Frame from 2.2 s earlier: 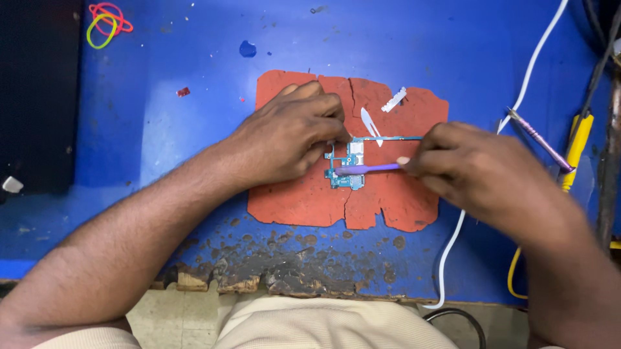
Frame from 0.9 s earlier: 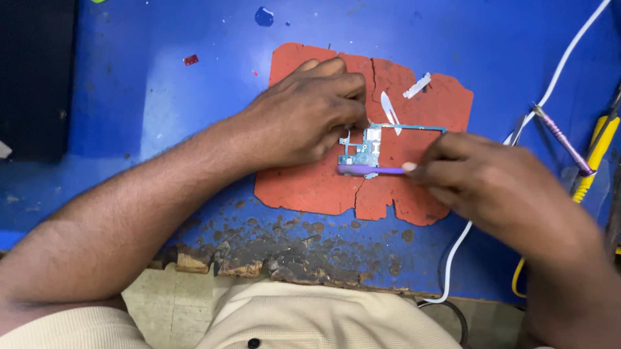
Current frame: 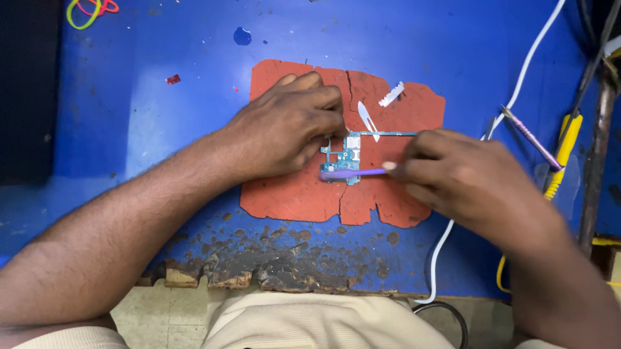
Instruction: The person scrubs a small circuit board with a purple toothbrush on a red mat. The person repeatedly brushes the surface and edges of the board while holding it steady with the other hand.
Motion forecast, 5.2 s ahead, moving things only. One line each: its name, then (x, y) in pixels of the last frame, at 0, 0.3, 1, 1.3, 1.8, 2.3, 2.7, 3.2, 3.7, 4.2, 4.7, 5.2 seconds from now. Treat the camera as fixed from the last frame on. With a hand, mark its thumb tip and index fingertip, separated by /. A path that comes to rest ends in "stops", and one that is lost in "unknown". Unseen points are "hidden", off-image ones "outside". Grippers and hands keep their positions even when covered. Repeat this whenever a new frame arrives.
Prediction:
purple toothbrush: (376, 172) (373, 164) (373, 173) (372, 176) (393, 178) (370, 178) (427, 127) (379, 166) (372, 165) (376, 150) (357, 168) (374, 153)
small blue-green circuit board: (346, 157) (347, 157) (347, 155) (346, 156) (349, 156) (348, 156) (350, 158) (354, 172) stops
left hand: (317, 141)/(334, 141) (315, 143)/(333, 142) (321, 139)/(336, 140) (316, 139)/(336, 138) (319, 138)/(339, 139) (324, 141)/(338, 138) (333, 139)/(341, 130) (334, 157)/(353, 156) (337, 159)/(351, 156) (337, 157)/(350, 151) (335, 154)/(346, 150) (336, 157)/(343, 149)
right hand: (403, 183)/(399, 175) (402, 180)/(395, 170) (411, 190)/(405, 180) (407, 193)/(400, 180) (420, 189)/(413, 183) (403, 187)/(398, 176) (465, 127)/(463, 119) (397, 155)/(407, 135) (395, 150)/(384, 140) (385, 140)/(385, 131) (383, 152)/(380, 140) (384, 149)/(386, 141)

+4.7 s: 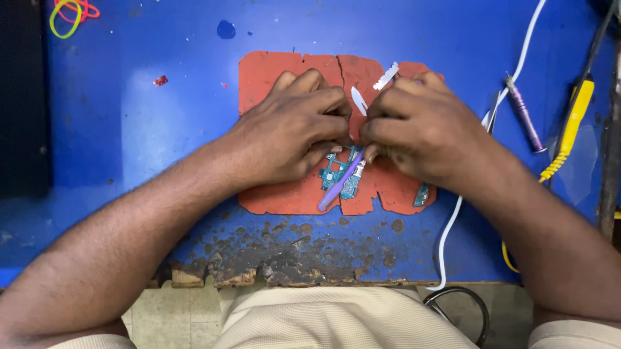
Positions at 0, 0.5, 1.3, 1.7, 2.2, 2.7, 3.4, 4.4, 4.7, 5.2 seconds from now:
purple toothbrush: (355, 164) (371, 147) (367, 165) (380, 150) (367, 170) (381, 146) (364, 151) (356, 146) (355, 149) (351, 164)
right hand: (381, 146)/(377, 134) (382, 143)/(383, 134) (395, 154)/(387, 144) (394, 143)/(386, 130) (399, 152)/(384, 142) (393, 135)/(388, 125) (389, 142)/(387, 129) (377, 139)/(374, 130) (377, 143)/(374, 134) (380, 147)/(371, 139)

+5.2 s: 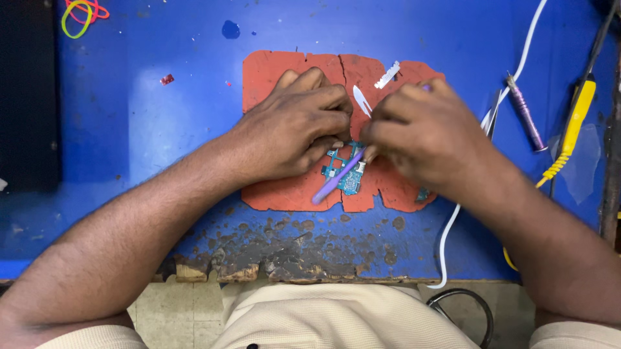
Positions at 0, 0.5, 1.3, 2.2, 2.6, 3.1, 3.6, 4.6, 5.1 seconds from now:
purple toothbrush: (354, 161) (370, 136) (363, 160) (373, 164) (375, 165) (378, 156) (376, 154) (396, 132) (400, 137)
small blue-green circuit board: (351, 168) (353, 164) (352, 166) (353, 167) (353, 166) (353, 165) (350, 164) (350, 136) (352, 137)
left hand: (329, 146)/(339, 141) (331, 146)/(338, 141) (333, 145)/(338, 138) (333, 147)/(339, 139) (334, 146)/(340, 140) (333, 147)/(339, 141) (332, 149)/(338, 142) (337, 165)/(332, 111) (341, 179)/(331, 118)
right hand: (384, 145)/(374, 136) (383, 136)/(388, 125) (389, 141)/(384, 131) (409, 143)/(389, 138) (416, 151)/(394, 145) (400, 145)/(389, 136) (397, 151)/(397, 136) (429, 126)/(425, 108) (425, 137)/(428, 120)

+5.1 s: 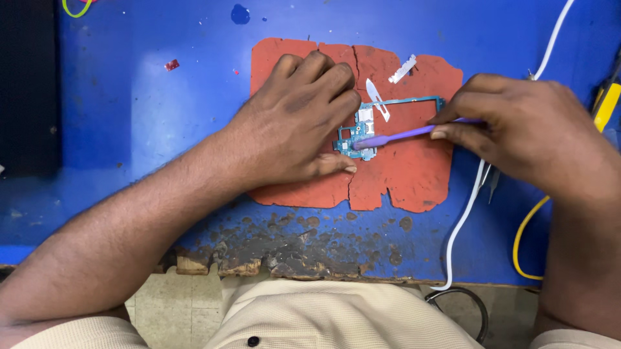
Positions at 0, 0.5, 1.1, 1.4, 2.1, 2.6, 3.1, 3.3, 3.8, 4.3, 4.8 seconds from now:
purple toothbrush: (409, 134) (384, 142) (394, 140) (406, 137) (386, 151) (405, 137) (380, 143) (409, 136) (386, 145) (403, 143) (385, 144)
left hand: (347, 175)/(340, 112) (346, 173)/(341, 116) (343, 173)/(340, 114) (342, 175)/(343, 112) (335, 133)/(341, 114) (333, 128)/(341, 114) (335, 127)/(340, 116) (337, 127)/(341, 114) (335, 126)/(340, 113) (336, 129)/(342, 115) (339, 124)/(342, 113)
right hand: (435, 135)/(439, 117) (415, 153)/(428, 137) (426, 157)/(419, 144) (424, 158)/(424, 142) (442, 170)/(431, 159) (438, 150)/(429, 135) (432, 162)/(421, 149) (437, 149)/(438, 137) (442, 161)/(428, 148) (440, 156)/(426, 142) (441, 160)/(426, 148)

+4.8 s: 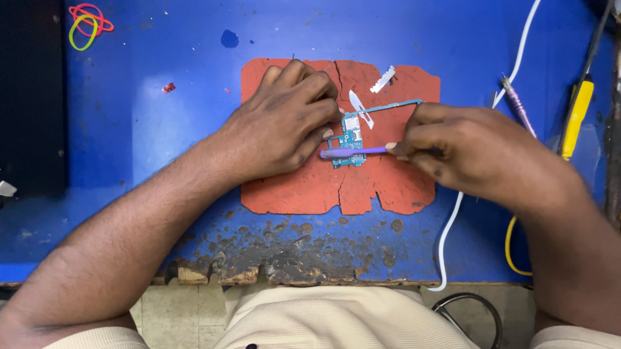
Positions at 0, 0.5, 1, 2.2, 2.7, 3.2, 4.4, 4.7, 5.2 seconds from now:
purple toothbrush: (375, 150) (397, 141) (370, 148) (395, 152) (372, 159) (393, 151) (373, 165) (366, 167) (382, 137)
small blue-green circuit board: (348, 140) (351, 138) (348, 140) (350, 140) (349, 140) (350, 140) (347, 162) stops
left hand: (329, 134)/(331, 123) (328, 136)/(333, 122) (327, 135)/(331, 125) (329, 138)/(332, 122) (329, 137)/(329, 126) (329, 138)/(333, 126) (327, 152)/(353, 140) stops
right hand: (429, 164)/(414, 152) (433, 156)/(418, 144) (421, 163)/(408, 152) (420, 164)/(408, 151) (424, 170)/(404, 160) (425, 165)/(415, 154) (392, 145)/(397, 133) (383, 150)/(391, 133) (397, 133)/(402, 115)

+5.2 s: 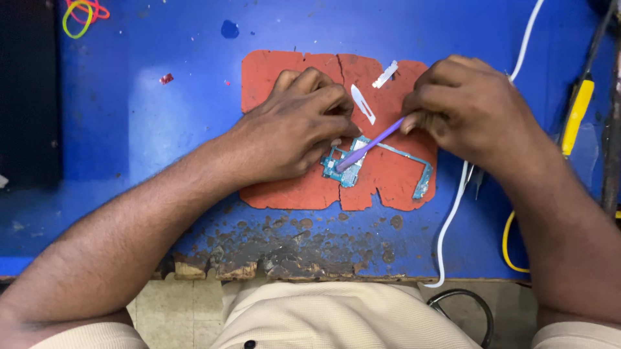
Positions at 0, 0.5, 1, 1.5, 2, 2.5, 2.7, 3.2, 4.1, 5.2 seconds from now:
purple toothbrush: (384, 135) (355, 158) (373, 131) (365, 137) (352, 160) (376, 128) (364, 152) (370, 151) (388, 149) (386, 161)
left hand: (330, 152)/(354, 138) (327, 151)/(355, 136) (332, 150)/(353, 137) (330, 149)/(350, 137) (327, 149)/(353, 137) (324, 143)/(349, 135) (325, 142)/(354, 134) (326, 146)/(351, 138) (328, 144)/(353, 132) (336, 165)/(335, 129)
right hand: (399, 130)/(405, 113) (384, 144)/(392, 131) (390, 129)/(399, 120) (391, 141)/(395, 129) (393, 144)/(389, 133) (389, 123)/(405, 109) (397, 148)/(397, 139) (406, 144)/(405, 136) (408, 142)/(410, 129) (412, 158)/(428, 140)

